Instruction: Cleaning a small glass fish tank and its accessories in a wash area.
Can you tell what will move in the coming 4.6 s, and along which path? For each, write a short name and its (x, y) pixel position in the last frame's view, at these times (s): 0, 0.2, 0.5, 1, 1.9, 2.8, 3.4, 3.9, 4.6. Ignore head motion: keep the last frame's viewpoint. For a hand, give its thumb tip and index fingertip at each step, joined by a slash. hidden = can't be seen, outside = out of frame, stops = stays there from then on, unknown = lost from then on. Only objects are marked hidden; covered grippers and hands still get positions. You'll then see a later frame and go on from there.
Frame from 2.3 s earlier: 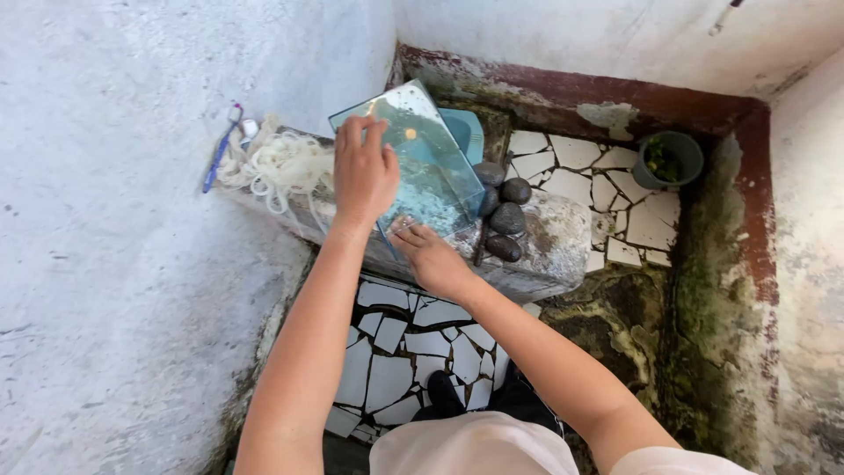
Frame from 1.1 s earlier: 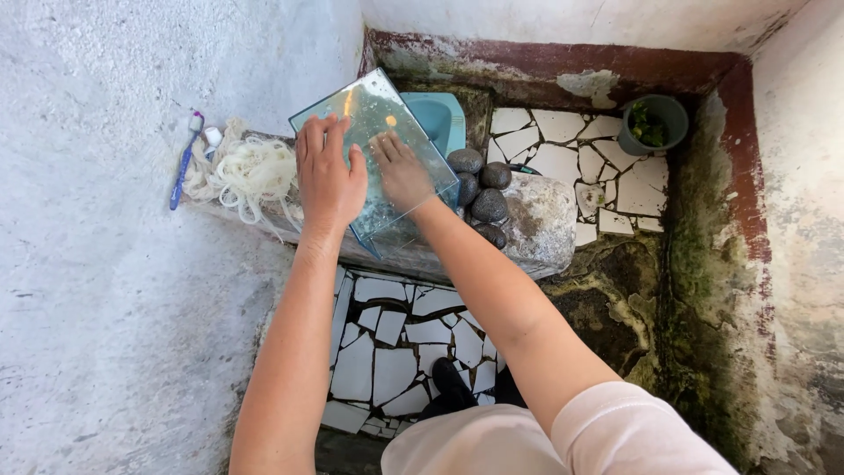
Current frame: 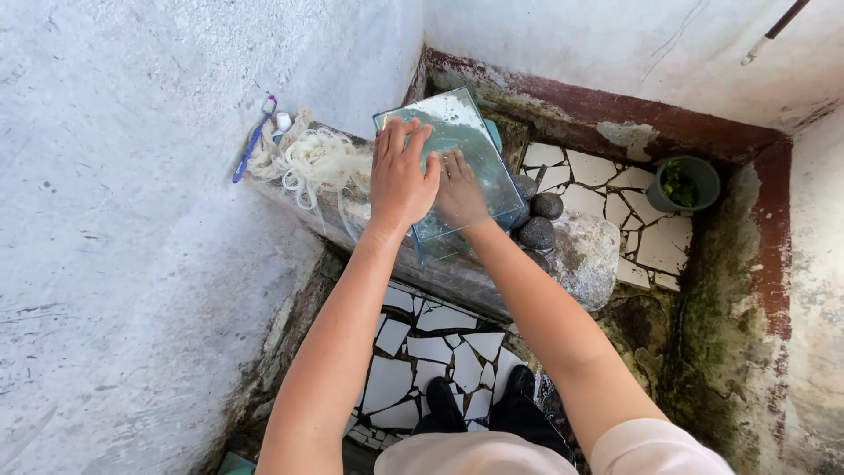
small glass fish tank: (448, 169) (450, 172) (452, 174) (454, 175) (458, 177) (458, 173) (457, 174) (454, 187) (441, 185)
small pale yellow sponge: (448, 156) hidden hidden hidden (429, 229) hidden hidden hidden hidden
left hand: (429, 154)/(425, 127) (430, 156)/(426, 131) (433, 157)/(429, 132) (434, 156)/(428, 130) (435, 157)/(433, 133) (435, 156)/(432, 131) (436, 156)/(430, 131) (442, 163)/(431, 141) (474, 188)/(494, 173)
right hand: (436, 192)/(434, 157) (446, 231)/(458, 197) (432, 207)/(455, 171) (444, 244)/(463, 202) (438, 258)/(424, 234) (437, 255)/(424, 226) (467, 235)/(468, 202) (445, 245)/(434, 214) (444, 227)/(436, 197)

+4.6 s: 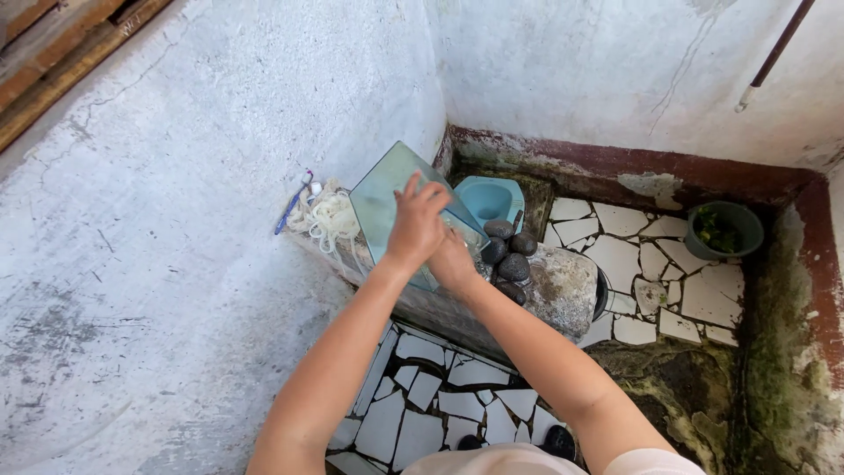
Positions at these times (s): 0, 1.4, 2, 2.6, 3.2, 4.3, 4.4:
small glass fish tank: (414, 215) (431, 216) (424, 210) stops
left hand: (432, 214)/(447, 201) (399, 256)/(407, 243) (430, 202)/(424, 178) stops
right hand: (425, 253)/(419, 229) (425, 252)/(434, 223) (427, 269)/(444, 237) (425, 254)/(434, 228) (441, 259)/(438, 231) (463, 284)/(465, 256) (464, 282)/(465, 255)

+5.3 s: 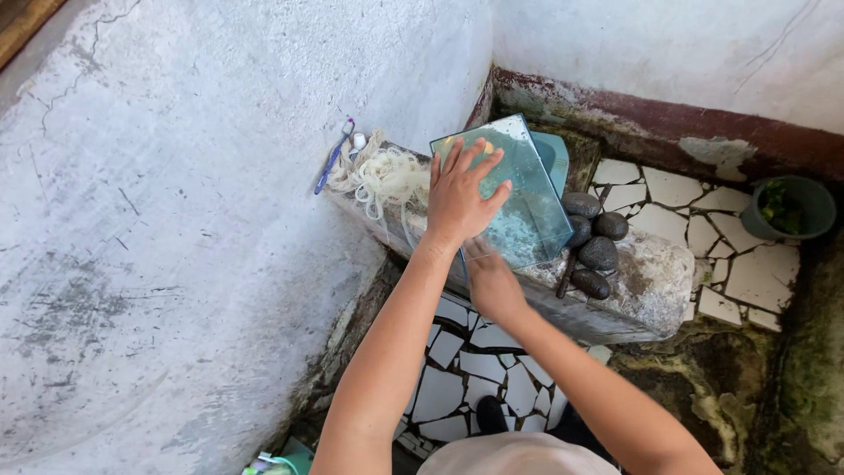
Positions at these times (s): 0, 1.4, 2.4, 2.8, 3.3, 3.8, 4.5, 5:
small glass fish tank: (501, 193) (500, 193) (500, 198) (502, 200) (501, 200) (504, 207) (515, 236) (528, 235)
left hand: (506, 187)/(498, 156) (503, 190)/(499, 159) (506, 189)/(502, 158) (507, 191)/(502, 160) (508, 191)/(503, 159) (481, 206)/(472, 171) (463, 239)/(466, 210) (480, 233)/(482, 204)
right hand: (475, 278)/(466, 257) (461, 197)/(452, 177) (455, 210)/(460, 182) (496, 235)/(490, 206) (488, 219)/(495, 189) (471, 259)/(461, 237) (486, 281)/(475, 272) (521, 244)/(515, 237)

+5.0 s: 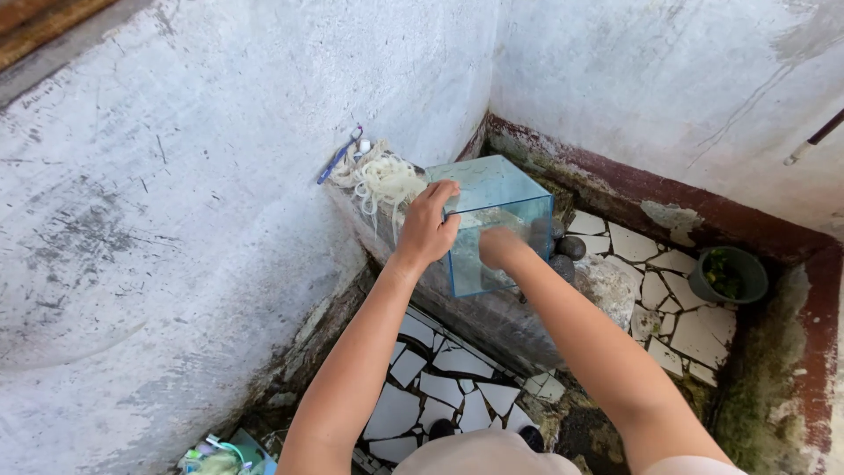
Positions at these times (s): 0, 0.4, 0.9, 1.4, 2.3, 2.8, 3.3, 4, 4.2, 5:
small pale yellow sponge: hidden (479, 264) hidden hidden hidden hidden hidden hidden (490, 226) (501, 238)
left hand: (452, 214)/(456, 191) (446, 209)/(453, 190) (448, 208)/(455, 188) (448, 206)/(454, 187) (449, 202)/(451, 184) (486, 183)/(493, 145) (448, 165)/(465, 147) (463, 202)/(475, 187) (474, 213)/(476, 192) (475, 201)/(486, 182)
right hand: (488, 248)/(484, 244) (488, 268)/(469, 259) (460, 259)/(456, 258) (463, 259)/(447, 254) (467, 295)/(456, 264) (482, 276)/(471, 260) (497, 261)/(496, 255) (520, 261)/(503, 243) (510, 253)/(489, 220) (487, 245)/(489, 234)

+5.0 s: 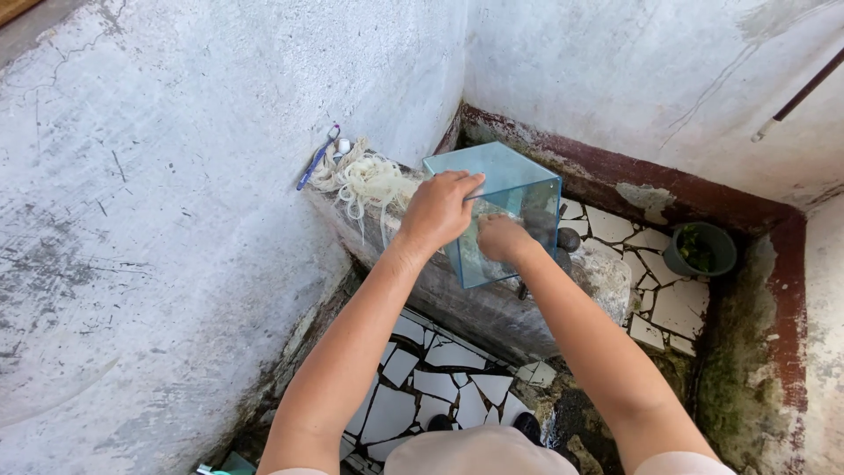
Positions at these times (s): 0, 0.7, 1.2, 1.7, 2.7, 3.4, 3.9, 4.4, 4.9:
left hand: (470, 194)/(480, 173) (484, 202)/(486, 176) (469, 222)/(480, 190) (456, 201)/(473, 180) (459, 202)/(470, 180) (468, 203)/(466, 200) stops
right hand: (481, 236)/(481, 224) (517, 255)/(501, 235) (513, 261)/(500, 235) (485, 241)/(480, 239) (494, 254)/(488, 250) (494, 246)/(485, 238) (492, 250)/(477, 238) (491, 253)/(470, 242) (471, 238)/(462, 231)

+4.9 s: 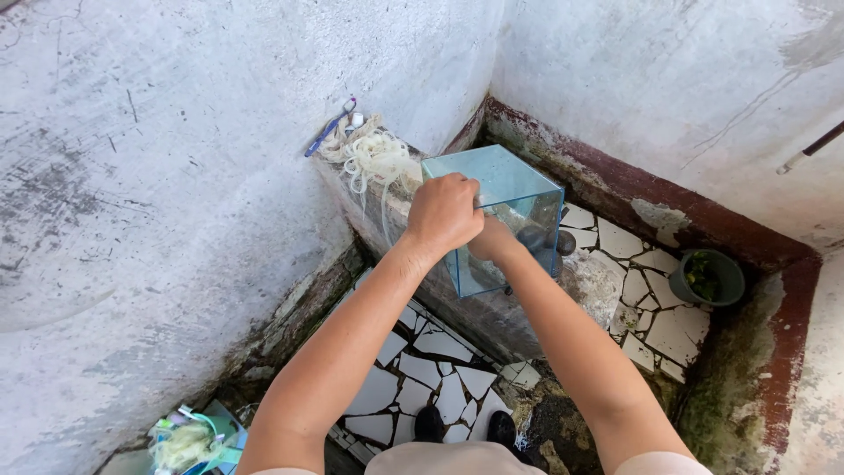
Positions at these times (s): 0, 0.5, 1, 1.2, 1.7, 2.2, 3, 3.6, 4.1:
left hand: (473, 204)/(467, 199) (472, 208)/(474, 191) (474, 205)/(477, 182) (470, 206)/(472, 183) (474, 204)/(478, 180) (472, 206)/(474, 180) (469, 206)/(470, 182) (469, 204)/(466, 190) (472, 209)/(470, 192)
right hand: (472, 240)/(464, 231) (469, 236)/(465, 230) (447, 238)/(449, 207) (456, 244)/(447, 228) (456, 243)/(448, 232) (443, 239)/(439, 216) (503, 298)/(471, 287) (495, 304)/(474, 276) (479, 284)/(462, 265)

